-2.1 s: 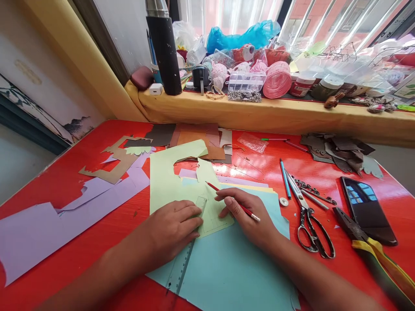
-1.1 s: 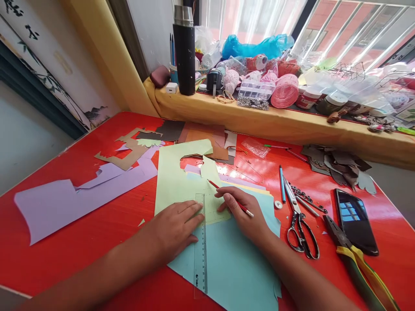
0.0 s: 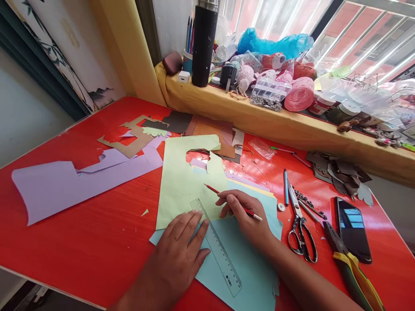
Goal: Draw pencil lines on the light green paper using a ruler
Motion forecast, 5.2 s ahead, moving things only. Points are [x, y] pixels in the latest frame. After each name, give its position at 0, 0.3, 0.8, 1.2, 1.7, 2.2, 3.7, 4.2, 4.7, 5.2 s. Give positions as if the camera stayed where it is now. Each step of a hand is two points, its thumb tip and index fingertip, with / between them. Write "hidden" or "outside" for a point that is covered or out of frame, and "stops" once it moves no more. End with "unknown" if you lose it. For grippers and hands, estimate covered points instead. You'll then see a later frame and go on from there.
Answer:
red pencil: [233, 202] [242, 205] [250, 218] [251, 215] [251, 216] [249, 217] [243, 220] [247, 220] stops
right hand: [227, 194]/[217, 199] [236, 195]/[226, 206] [241, 207]/[232, 223] [241, 203]/[233, 219] [240, 205]/[232, 221] [237, 207]/[231, 222] [232, 214]/[224, 222] [236, 212]/[229, 226] stops

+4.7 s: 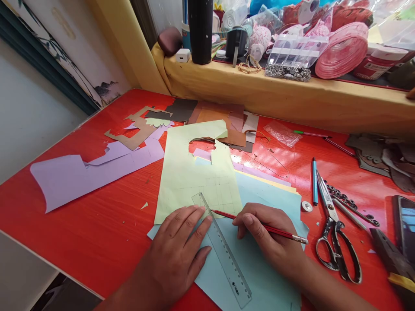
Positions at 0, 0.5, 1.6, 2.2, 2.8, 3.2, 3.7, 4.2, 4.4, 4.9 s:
clear plastic ruler: [221, 248] [221, 248] [221, 248] [221, 248] [221, 248] [221, 248] [219, 254] [221, 259] [216, 258] [210, 253]
red pencil: [258, 225] [256, 224] [258, 224] [265, 227] [265, 228] [265, 228] [269, 220] stops
left hand: [205, 240]/[213, 219] [205, 240]/[214, 219] [205, 240]/[214, 218] [204, 239]/[214, 218] [204, 240]/[214, 219] [203, 240]/[213, 219] [202, 240]/[210, 224] [207, 249]/[220, 228] [212, 257]/[219, 229] [201, 244]/[216, 224]
right hand: [241, 212]/[234, 230] [238, 213]/[233, 230] [241, 210]/[237, 231] [247, 209]/[243, 237] [248, 210]/[243, 238] [247, 209]/[243, 239] [254, 201]/[246, 225] stops

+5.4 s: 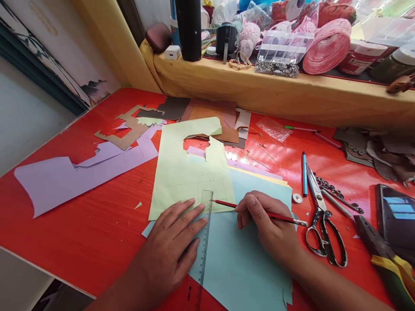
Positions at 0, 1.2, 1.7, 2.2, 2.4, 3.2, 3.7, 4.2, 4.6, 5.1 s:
red pencil: [259, 212] [259, 211] [258, 211] [259, 213] [258, 211] [258, 211] [252, 211] [261, 226] [257, 228] [255, 229]
right hand: [245, 194]/[236, 217] [245, 193]/[236, 215] [245, 194]/[236, 216] [245, 195]/[236, 216] [246, 194]/[236, 217] [246, 193]/[237, 216] [241, 195]/[226, 206] [252, 208]/[235, 213] [242, 212]/[229, 219] [239, 213]/[228, 221]

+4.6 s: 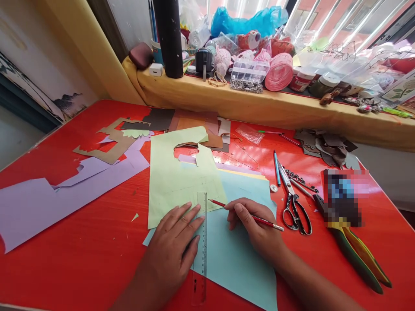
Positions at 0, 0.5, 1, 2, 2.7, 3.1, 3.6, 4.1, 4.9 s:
right hand: [234, 204]/[224, 212] [232, 205]/[223, 214] [233, 205]/[224, 215] [232, 205]/[223, 214] [231, 205]/[222, 215] [232, 206]/[225, 222] [233, 206]/[225, 224] [239, 203]/[228, 219] [245, 198]/[233, 213]

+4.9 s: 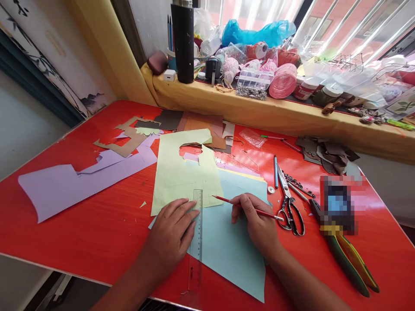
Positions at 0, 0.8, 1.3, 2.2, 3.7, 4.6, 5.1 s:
clear plastic ruler: [196, 239] [199, 242] [207, 239] [213, 234] stops
left hand: [190, 219]/[200, 212] [197, 226]/[206, 215] [198, 228]/[208, 214] [203, 227]/[209, 213] stops

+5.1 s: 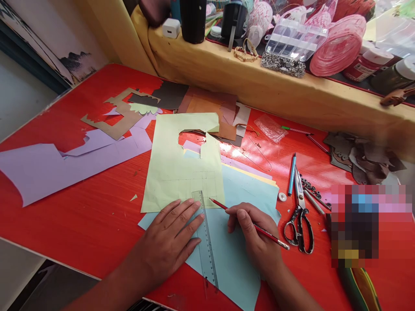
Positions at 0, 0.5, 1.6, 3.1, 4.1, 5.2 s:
left hand: [196, 232]/[205, 216] [196, 232]/[205, 217] [197, 232]/[205, 217] [196, 232]/[205, 218] [193, 230]/[201, 219] [201, 239]/[204, 220]
right hand: [237, 208]/[224, 215] [237, 208]/[223, 215] [228, 218]/[216, 217] [229, 215]/[217, 222] [246, 211]/[230, 223] [244, 209]/[230, 222]

